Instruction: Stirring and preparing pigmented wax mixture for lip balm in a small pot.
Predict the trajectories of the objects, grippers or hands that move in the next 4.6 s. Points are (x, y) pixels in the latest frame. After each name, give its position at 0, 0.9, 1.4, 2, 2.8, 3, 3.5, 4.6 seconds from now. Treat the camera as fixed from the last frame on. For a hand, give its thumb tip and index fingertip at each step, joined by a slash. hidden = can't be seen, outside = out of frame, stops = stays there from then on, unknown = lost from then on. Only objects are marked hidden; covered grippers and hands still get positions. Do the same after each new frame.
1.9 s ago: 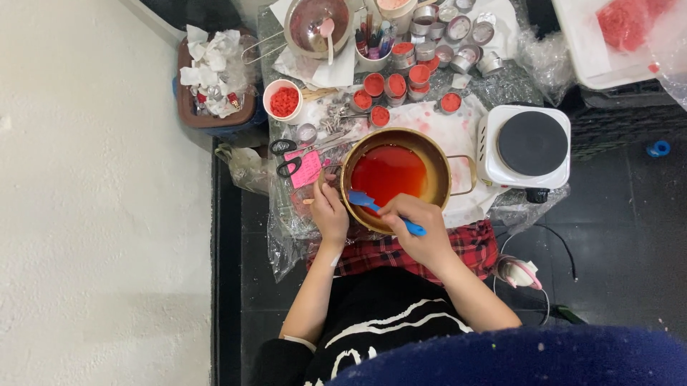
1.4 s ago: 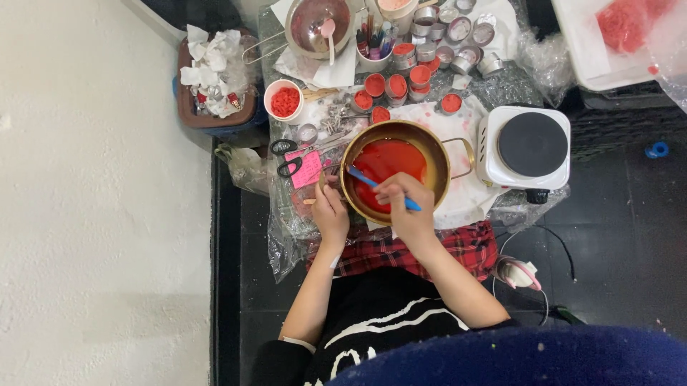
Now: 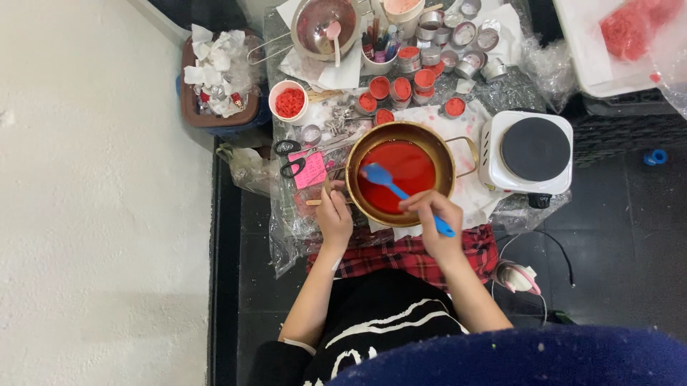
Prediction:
blue silicone spatula: (407, 198) (424, 212) (476, 200) (464, 219) (403, 218) (407, 218) (390, 220) (383, 218)
left hand: (334, 190)/(342, 182) (337, 191)/(343, 183) (337, 194)/(342, 183) (337, 190)/(340, 180) (334, 182)/(337, 175) (334, 183)/(339, 177) (337, 190)/(340, 184) (347, 202)/(347, 190)
right hand: (420, 202)/(413, 209) (415, 234)/(423, 232) (495, 199)/(486, 202) (471, 213)/(469, 220) (414, 227)/(403, 226) (418, 224)/(407, 224) (386, 235)/(386, 233) (373, 256)/(385, 241)

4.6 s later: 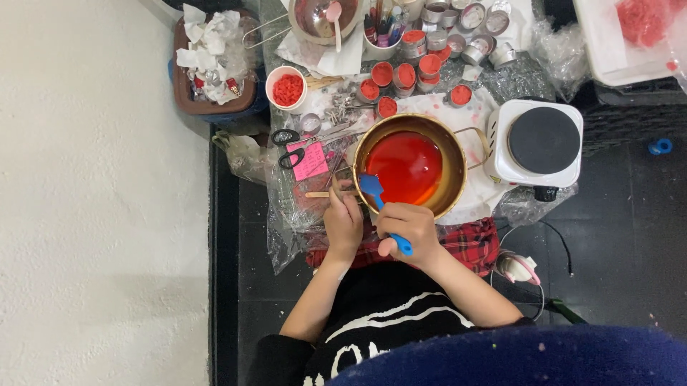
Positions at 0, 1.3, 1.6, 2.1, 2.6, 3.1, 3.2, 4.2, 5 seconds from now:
blue silicone spatula: (384, 212) (428, 191) (447, 201) (444, 199) (444, 200) (442, 202) stops
left hand: (347, 194)/(347, 182) (337, 183)/(324, 170) (347, 190)/(341, 180) (355, 190)/(346, 179) (345, 175)/(342, 171) (343, 152)/(338, 155) (343, 151)/(338, 155) (342, 153)/(340, 153) (359, 167)/(359, 165)
right hand: (374, 252)/(386, 235) (430, 213)/(423, 205) (462, 213)/(448, 216) (453, 215)/(446, 215) (451, 217)/(445, 218) (448, 220)/(441, 222) (447, 221)/(441, 222) (444, 221)/(438, 222) (441, 223)/(437, 222)

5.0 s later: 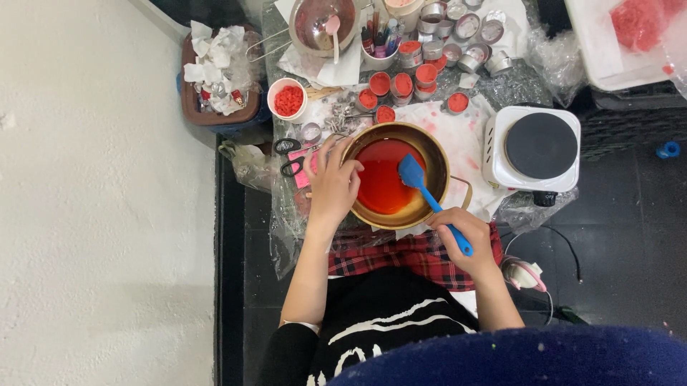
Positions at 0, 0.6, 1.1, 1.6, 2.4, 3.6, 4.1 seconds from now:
blue silicone spatula: (435, 205) (455, 194) (456, 190) (434, 197) (420, 207) stops
left hand: (358, 171)/(358, 169) (310, 169)/(312, 170) (324, 177)/(322, 173) (320, 180)/(316, 170) (318, 159)/(308, 162) (331, 160)/(332, 152) (329, 161)/(331, 153)
right hand: (439, 224)/(435, 224) (466, 206)/(458, 209) (468, 199)/(458, 202) (442, 214)/(435, 216) (430, 212)/(422, 215) stops

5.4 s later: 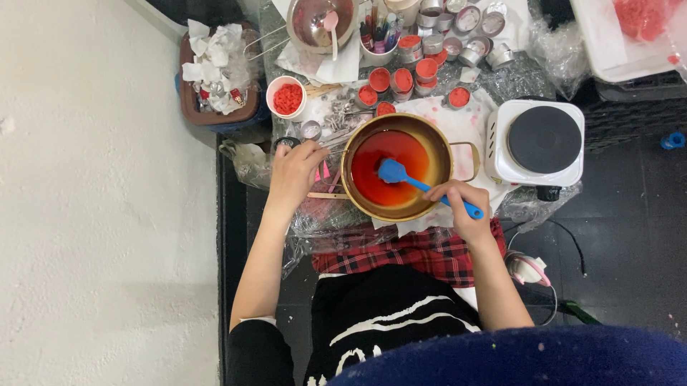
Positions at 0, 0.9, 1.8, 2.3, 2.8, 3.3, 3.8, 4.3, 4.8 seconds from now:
blue silicone spatula: (429, 190) (429, 189) (429, 192) (397, 182) (397, 186) (397, 187) (410, 188) (398, 193) (399, 189)
left hand: (322, 161)/(327, 152) (315, 165)/(324, 153) (309, 161)/(311, 150) (314, 161)/(315, 150) (320, 166)/(319, 155) stops
right hand: (449, 186)/(434, 197) (448, 188)/(433, 198) (444, 192)/(432, 199) (415, 189)/(405, 198) (418, 189)/(406, 200) (418, 189)/(408, 203) (440, 190)/(422, 203) (419, 192)/(409, 209) (426, 187)/(412, 203)

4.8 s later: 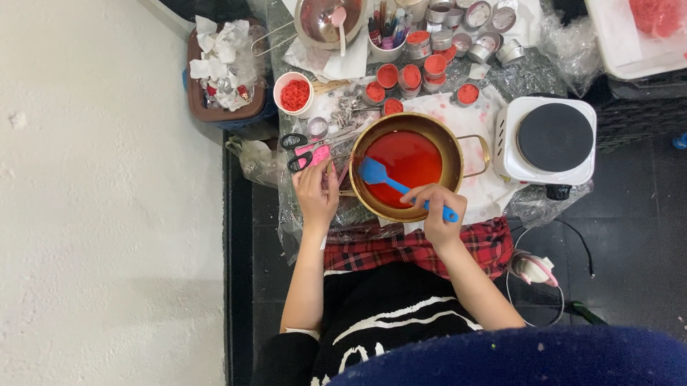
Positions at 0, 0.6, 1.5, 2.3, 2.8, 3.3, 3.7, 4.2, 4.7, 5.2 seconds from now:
blue silicone spatula: (408, 191) (428, 188) (404, 153) (410, 150) (394, 150) (396, 199) (427, 174) (438, 187) (452, 207) (462, 181)
gold two-handled pot: (406, 167) (406, 167) (408, 169) (410, 169) (410, 168) (409, 178) (409, 186) (405, 172) (411, 171) (413, 172)
left hand: (333, 171)/(329, 160) (334, 172)/(330, 161) (336, 171)/(332, 149) (338, 173)/(334, 150) (339, 173)/(333, 151) (337, 174)/(334, 154) (337, 175)/(334, 171) (331, 173)/(327, 182) (337, 178)/(330, 193) (338, 179)/(330, 193)
right hand: (435, 189)/(420, 205) (456, 186)/(439, 199) (409, 151)/(401, 153) (416, 144)/(411, 151) (393, 147)/(392, 154) (391, 204)/(398, 205) (430, 182)/(429, 184) (432, 197)/(434, 199) (458, 203)/(463, 222) (462, 187)/(456, 195)

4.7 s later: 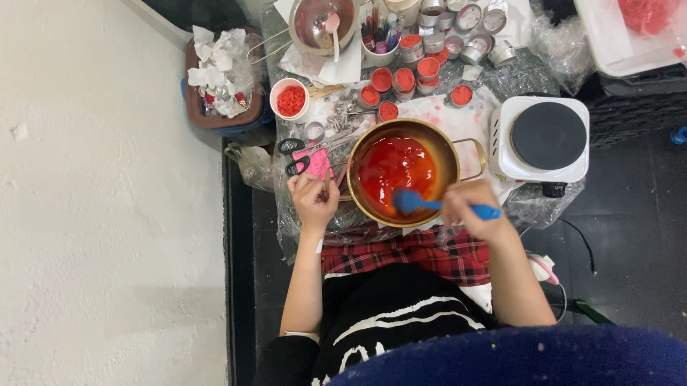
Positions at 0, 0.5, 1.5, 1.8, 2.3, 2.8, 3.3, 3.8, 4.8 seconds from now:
blue silicone spatula: (445, 207) (454, 181) (445, 175) (450, 170) (424, 180) (454, 195) (428, 184) (462, 188) (458, 176)
right hand: (452, 202)/(457, 221) (455, 186)/(449, 194) (446, 183)/(444, 189) (448, 166)/(444, 185) (428, 178)/(424, 183) (469, 177)/(461, 196) (425, 196)/(429, 193) (482, 169)/(466, 190) (472, 177)/(456, 178)

